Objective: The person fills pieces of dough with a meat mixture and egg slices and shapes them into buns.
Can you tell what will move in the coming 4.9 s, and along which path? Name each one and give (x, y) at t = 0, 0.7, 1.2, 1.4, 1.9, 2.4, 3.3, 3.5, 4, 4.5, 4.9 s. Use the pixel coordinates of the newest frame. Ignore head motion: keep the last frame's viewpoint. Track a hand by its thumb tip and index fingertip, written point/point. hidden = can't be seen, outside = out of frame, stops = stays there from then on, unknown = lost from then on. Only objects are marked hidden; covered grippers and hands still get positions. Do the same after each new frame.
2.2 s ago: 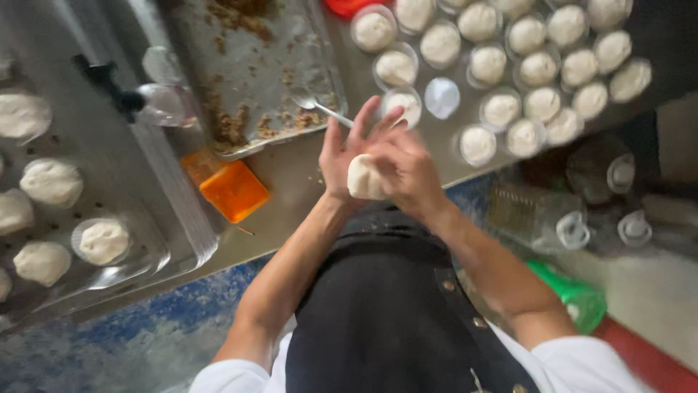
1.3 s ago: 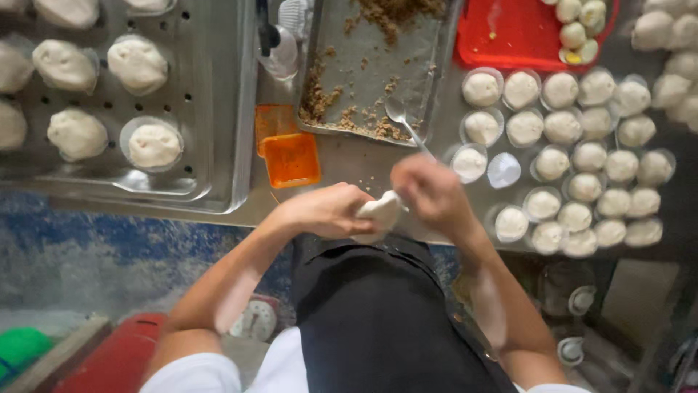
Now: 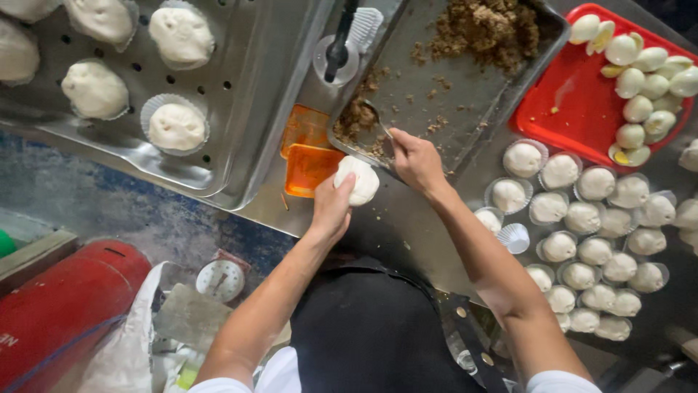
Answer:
white dough bun: (358, 180) (356, 170) (352, 161) (349, 185) (357, 161) (363, 214) (400, 175) (423, 195) (482, 333) (453, 286) (385, 244)
metal spoon: (378, 122) (388, 140) (416, 146) (396, 159) (370, 162) (377, 150) (436, 171) (444, 169) (442, 176) stops
boiled egg slice: hidden hidden hidden hidden hidden hidden hidden hidden (671, 133) (656, 172) (469, 242)
left hand: (352, 175)/(360, 167) (344, 157)/(360, 149) (338, 139)/(354, 139) (340, 166)/(353, 163) (339, 150)/(357, 144) (367, 201)/(370, 195) (407, 168)/(406, 155) (433, 188)/(431, 177) (486, 338)/(487, 316) (460, 284)/(459, 268) (393, 240)/(392, 230)
right hand: (395, 142)/(390, 130) (411, 160)/(402, 152) (437, 176)/(431, 163) (423, 180)/(414, 168) (405, 208)/(393, 184) (402, 177)/(397, 164) (457, 214)/(457, 200) (479, 201)/(478, 191) (654, 130)/outside (672, 186)/(671, 168) (469, 252)/(474, 228)

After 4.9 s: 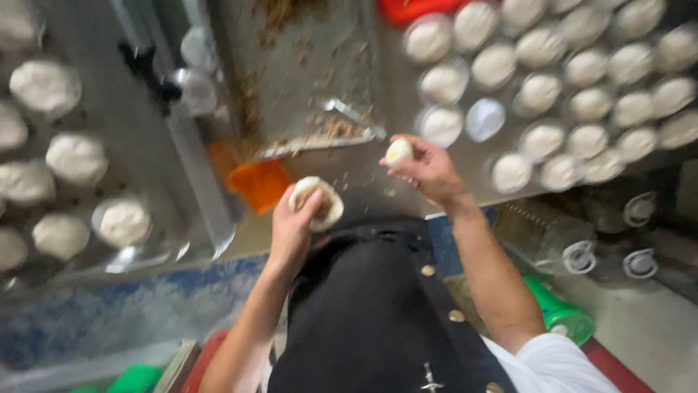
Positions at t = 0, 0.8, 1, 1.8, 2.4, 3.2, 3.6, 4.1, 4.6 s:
white dough bun: (316, 203) (339, 199) (351, 191) (348, 213) (345, 226) (357, 239) (343, 229) (355, 223) (352, 219)
boiled egg slice: (398, 152) (380, 182) (373, 184) (345, 204) (341, 229) hidden hidden hidden hidden
left hand: (317, 196)/(317, 188) (345, 192)/(344, 185) (357, 184)/(356, 178) (355, 211)/(356, 187) (347, 237)/(349, 201) (361, 247)/(363, 214) (342, 250)/(317, 177) (343, 230)/(349, 198) (321, 228)/(345, 202)
right hand: (402, 161)/(397, 137) (378, 182)/(377, 169) (377, 185)/(378, 172) (374, 226)/(371, 216) (375, 240)/(378, 223) (361, 254)/(361, 237) (358, 247)/(358, 222) (358, 242)/(360, 220) (358, 228)/(369, 211)

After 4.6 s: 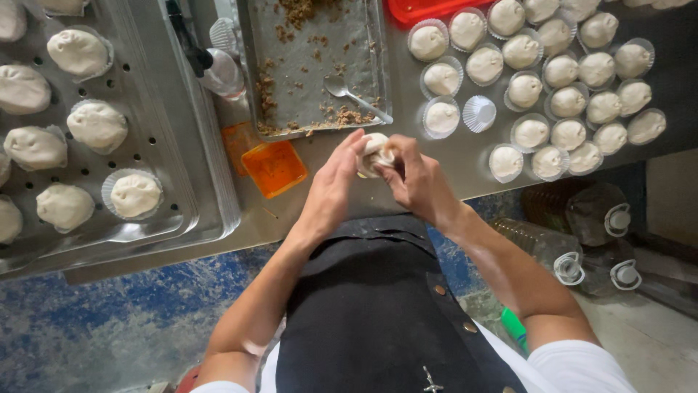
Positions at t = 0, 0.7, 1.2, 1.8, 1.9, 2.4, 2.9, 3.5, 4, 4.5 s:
white dough bun: (374, 154) (375, 170) (377, 176) (372, 162) (377, 161) (398, 166) (501, 100) (550, 99) (522, 121) (656, 83)
stack of white paper liners: (479, 114) (479, 114) (479, 114) (479, 114) (479, 114) (479, 114) (479, 114) (512, 110) (469, 133) (471, 124)
single white paper liner: hidden hidden hidden hidden hidden hidden hidden hidden (518, 120) (657, 81)
left hand: (349, 153)/(368, 139) (373, 190)/(379, 145) (382, 188)/(389, 156) (334, 148)/(376, 136) (340, 152)/(378, 138) (370, 152)/(386, 138) (391, 141)/(397, 135) (442, 126)/(444, 134) (466, 104)/(476, 114) (473, 116)/(465, 102)
right hand: (379, 166)/(389, 149) (396, 177)/(395, 155) (394, 184)/(393, 166) (389, 165)/(393, 149) (388, 169)/(392, 152) (394, 191)/(404, 142) (484, 120)/(492, 95) (522, 124)/(535, 99) (514, 134)/(511, 111) (632, 84)/(672, 72)

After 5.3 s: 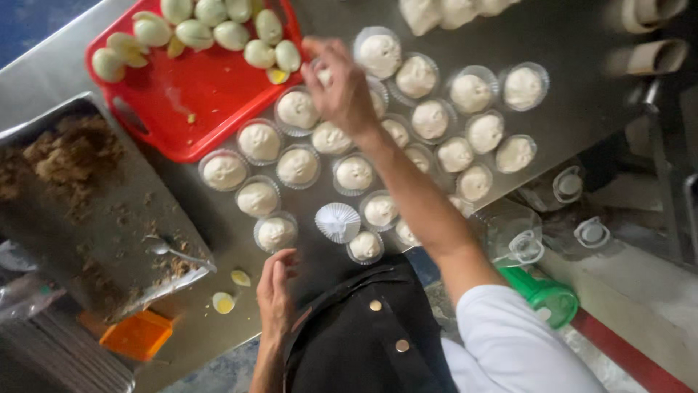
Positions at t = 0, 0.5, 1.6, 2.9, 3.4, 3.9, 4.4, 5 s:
metal spoon: (177, 252) (177, 252) (177, 252) (177, 252) (127, 217) (155, 270) (161, 314) (188, 310)
white dough bun: hidden hidden (330, 277) outside outside (205, 329) (208, 336) (199, 337)
white dough piece: hidden hidden (386, 207) (334, 285) stops
left hand: (281, 262)/(294, 252) (308, 235)/(318, 227) (317, 273)/(317, 258) outside outside/(201, 381) (202, 331)/(208, 317) (202, 338)/(209, 326) (191, 337)/(196, 325)
right hand: (318, 68)/(316, 44) outside (411, 185)/(396, 178) outside (140, 236)/(132, 229) (180, 280)/(164, 270) (192, 326)/(175, 314) (202, 306)/(193, 301)

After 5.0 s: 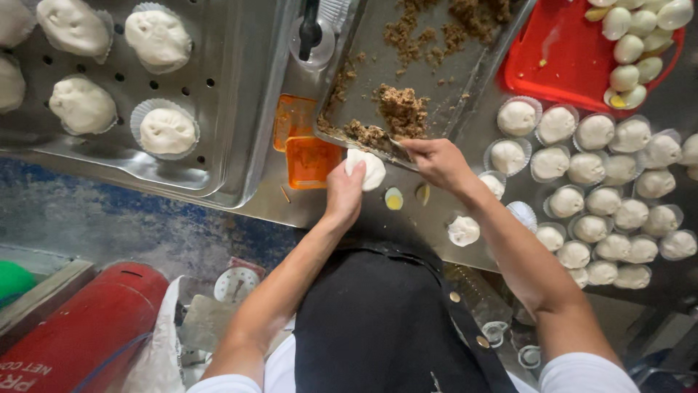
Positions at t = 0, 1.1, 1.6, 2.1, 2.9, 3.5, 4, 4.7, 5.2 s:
metal spoon: (389, 143) (455, 123) (450, 130) (451, 144) (471, 177) stops
boiled egg wedge: (423, 193) (423, 193) (423, 193) (423, 193) (420, 224) (420, 234) (433, 233) hidden hidden
white dough bun: (365, 169) (401, 120) (397, 131) (391, 174) (407, 202) (419, 234) (434, 242) (442, 252) (441, 245)
left hand: (363, 163)/(369, 158) (393, 104)/(401, 95) (401, 118)/(404, 106) (393, 170)/(398, 157) (415, 210)/(417, 190) (421, 240)/(430, 211) (435, 252)/(446, 217) (445, 261)/(464, 236) (434, 256)/(457, 213)
right hand: (411, 151)/(401, 141) (458, 161)/(460, 140) (456, 172)/(456, 153) (455, 192)/(461, 184) (422, 239)/(431, 222) (446, 242)/(451, 234) (456, 263)/(472, 238) (452, 259)/(460, 244) (440, 257)/(453, 240)

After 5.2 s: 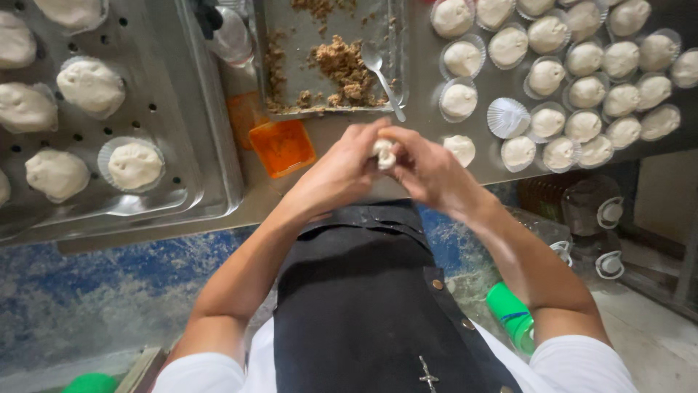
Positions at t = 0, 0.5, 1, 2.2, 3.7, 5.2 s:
white dough bun: (384, 154) (369, 143) (370, 140) (370, 124) (372, 134) (400, 164)
left hand: (384, 168)/(387, 118) (364, 147)/(367, 114) (351, 135)/(364, 113) (356, 130)/(361, 96) (350, 126)/(387, 107) (389, 127)/(411, 142)
right hand: (388, 166)/(388, 142) (380, 162)/(384, 131) (380, 154)/(387, 132) (378, 142)/(386, 136) (392, 144)/(392, 128) (397, 190)/(412, 147)

